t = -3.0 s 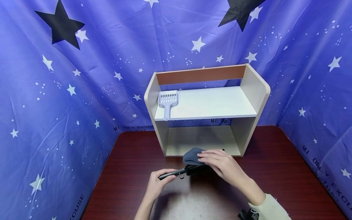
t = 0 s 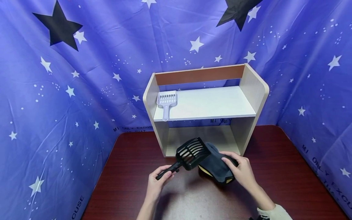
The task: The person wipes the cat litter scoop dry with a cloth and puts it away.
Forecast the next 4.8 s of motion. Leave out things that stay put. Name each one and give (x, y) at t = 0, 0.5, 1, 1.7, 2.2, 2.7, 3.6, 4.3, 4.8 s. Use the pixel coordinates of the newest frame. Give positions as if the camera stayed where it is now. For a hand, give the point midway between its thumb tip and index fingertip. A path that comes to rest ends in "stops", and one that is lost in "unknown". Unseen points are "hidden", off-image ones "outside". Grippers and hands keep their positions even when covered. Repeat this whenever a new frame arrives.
black litter scoop: (186, 158) (189, 157) (192, 158) (194, 160) (194, 161) (192, 159) (188, 155) (190, 155) (191, 156)
dark gray and yellow cloth: (217, 164) (215, 162) (216, 159) (216, 158) (214, 157) (211, 162) (206, 171) (204, 175) (206, 181)
left hand: (173, 170) (177, 172) (184, 176) (191, 181) (194, 182) (194, 179) (192, 175) stops
right hand: (224, 157) (222, 154) (223, 152) (221, 151) (219, 152) (215, 157) (208, 167) (204, 171) (204, 175)

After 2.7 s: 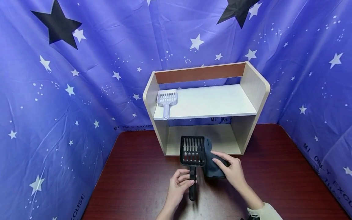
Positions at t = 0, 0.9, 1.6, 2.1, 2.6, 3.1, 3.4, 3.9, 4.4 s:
dark gray and yellow cloth: (211, 161) (207, 170) (204, 174) (206, 180) (209, 180) (215, 169) (216, 163) (217, 153) (214, 159)
right hand: (216, 156) (209, 166) (204, 169) (205, 174) (212, 171) (220, 159) (223, 153) (223, 144) (217, 152)

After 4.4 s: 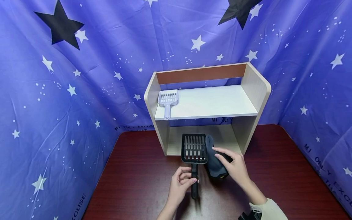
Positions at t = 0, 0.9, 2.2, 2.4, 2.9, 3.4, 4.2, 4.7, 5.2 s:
black litter scoop: (194, 156) (192, 147) (191, 136) (190, 133) (190, 122) (191, 113) (191, 109) (191, 104) (189, 102)
dark gray and yellow cloth: (215, 159) (209, 170) (211, 175) (212, 175) (213, 175) (214, 176) (216, 176) stops
left hand: (197, 176) (195, 167) (194, 157) (192, 153) (190, 141) (191, 130) (191, 122) (192, 114) (191, 110)
right hand: (218, 152) (211, 164) (218, 168) (219, 168) (220, 169) (221, 169) stops

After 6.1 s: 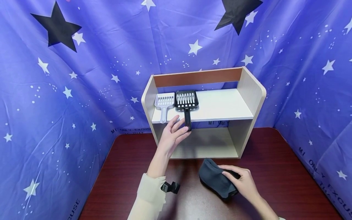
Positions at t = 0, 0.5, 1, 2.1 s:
dark gray and yellow cloth: (218, 179) (221, 178) (224, 176) (234, 177)
left hand: (184, 122) (181, 136) (179, 149) (175, 159)
right hand: (224, 170) (228, 168) (234, 166) (250, 168)

